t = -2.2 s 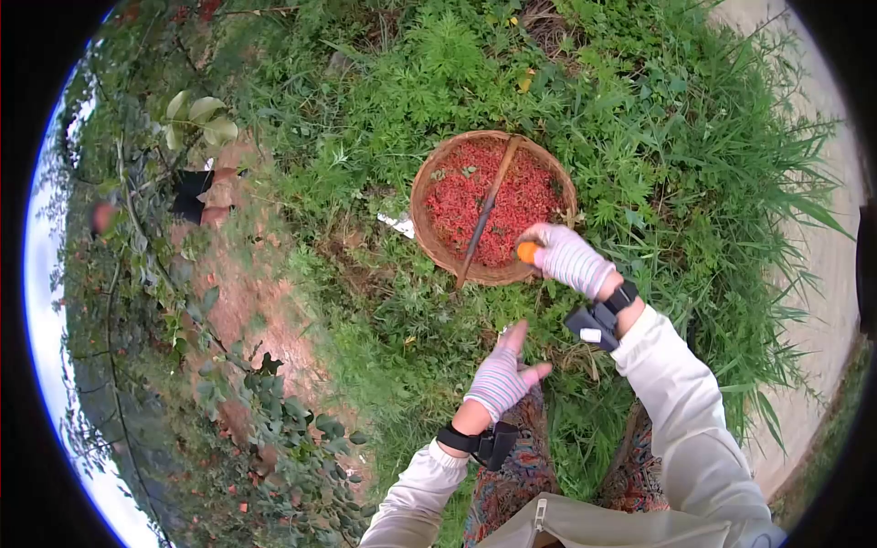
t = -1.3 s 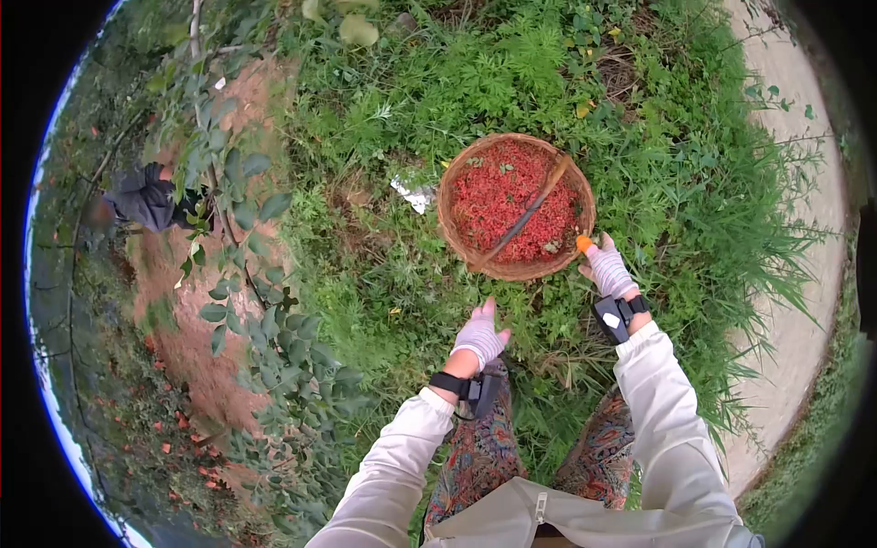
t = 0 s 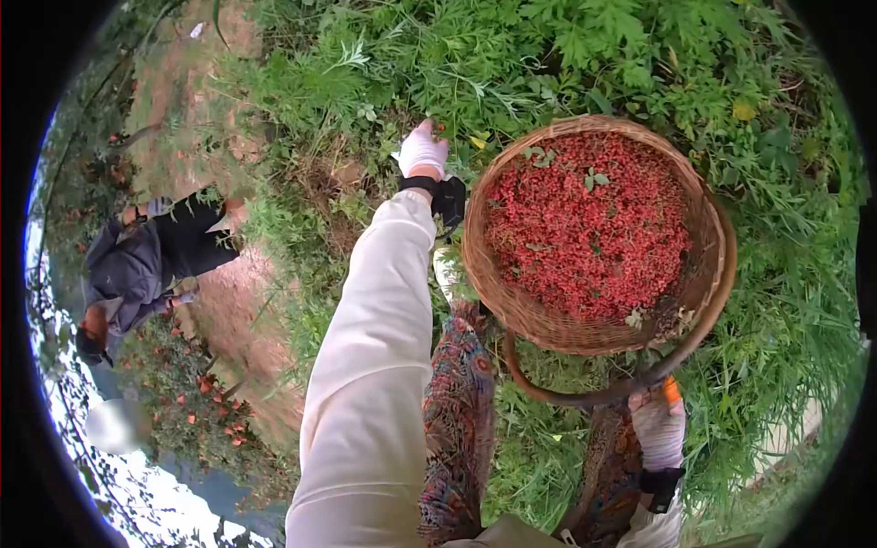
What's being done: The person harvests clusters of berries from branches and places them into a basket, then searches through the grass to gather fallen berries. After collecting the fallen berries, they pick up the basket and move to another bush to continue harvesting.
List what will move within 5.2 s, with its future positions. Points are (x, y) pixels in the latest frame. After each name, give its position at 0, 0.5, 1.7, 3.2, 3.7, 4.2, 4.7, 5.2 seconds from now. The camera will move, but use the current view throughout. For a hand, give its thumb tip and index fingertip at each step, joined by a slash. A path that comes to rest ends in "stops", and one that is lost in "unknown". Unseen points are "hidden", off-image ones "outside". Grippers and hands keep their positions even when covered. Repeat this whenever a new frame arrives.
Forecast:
left hand: (442, 139)/(427, 120) (443, 126)/(435, 121) (493, 74)/(490, 61) (476, 74)/(461, 60) (424, 103)/(420, 97) (416, 248)/(420, 234) (597, 466)/(605, 438) (661, 461)/(669, 410)
right hand: (676, 400)/(657, 368) (625, 365)/(617, 367) (614, 362)/(604, 360) (614, 361)/(590, 353) (610, 359)/(591, 353) (608, 381)/(603, 367) (633, 463)/(640, 424) (767, 497)/(773, 461)

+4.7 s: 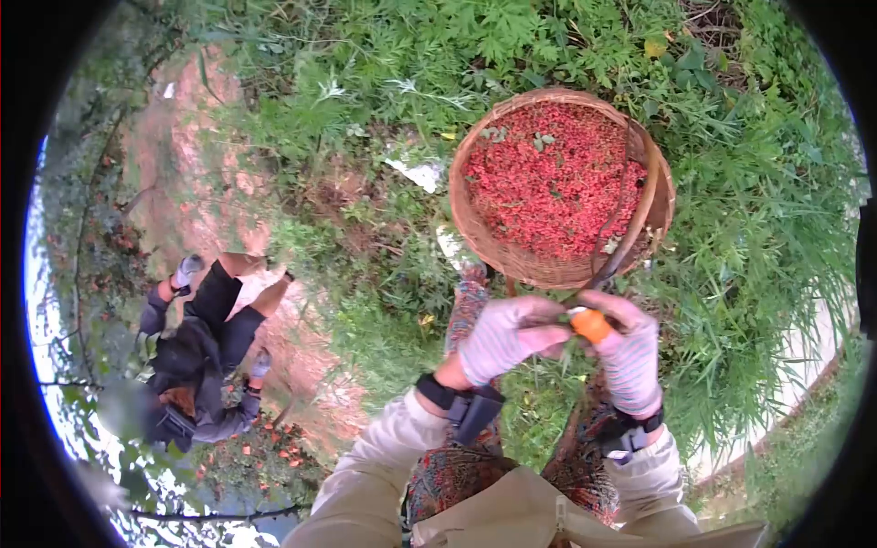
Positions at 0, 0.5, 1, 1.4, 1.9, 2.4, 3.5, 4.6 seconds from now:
wicker basket of red berries: (559, 189) (559, 189) (565, 195) (570, 232) (775, 77) (771, 23) (719, 64) (731, 88)
left hand: (561, 333)/(566, 315) (609, 322)/(605, 284) (582, 257)/(566, 291) (699, 271)/(626, 300) unknown
right hand: (583, 323)/(585, 297) (746, 362)/(746, 331) (771, 438)/(770, 421) (812, 451)/(813, 442) unknown

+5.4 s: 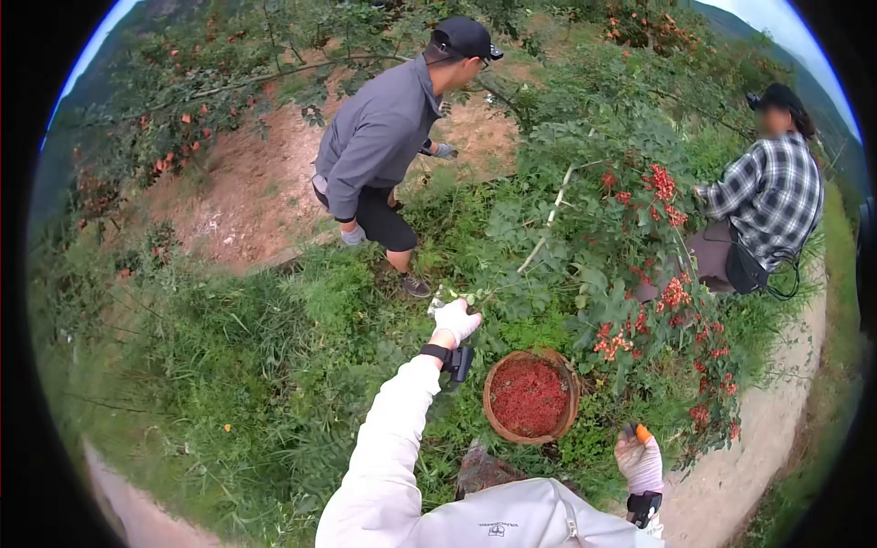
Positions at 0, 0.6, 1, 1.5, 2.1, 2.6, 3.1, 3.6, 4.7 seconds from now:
long leafy branch with pale stem: (534, 251) (585, 242) (605, 240) (592, 246) (544, 220) (496, 198) (490, 191) (503, 175) (503, 175)
left hand: (479, 316)/(464, 310) (597, 321)/(570, 324) (611, 329)/(580, 334) (585, 333)/(558, 335) (502, 308)/(477, 304) (438, 266)/(416, 258) (484, 262)/(479, 255) (547, 296)/(553, 288) (647, 319)/(657, 334)
right hand: (646, 431)/(637, 425) (593, 352)/(559, 351) (593, 350)/(572, 352) (570, 357)/(547, 355) (622, 393)/(604, 396) (682, 426)/(671, 420) (691, 457)/(689, 444) (689, 445)/(679, 428) (674, 362)/(656, 336)

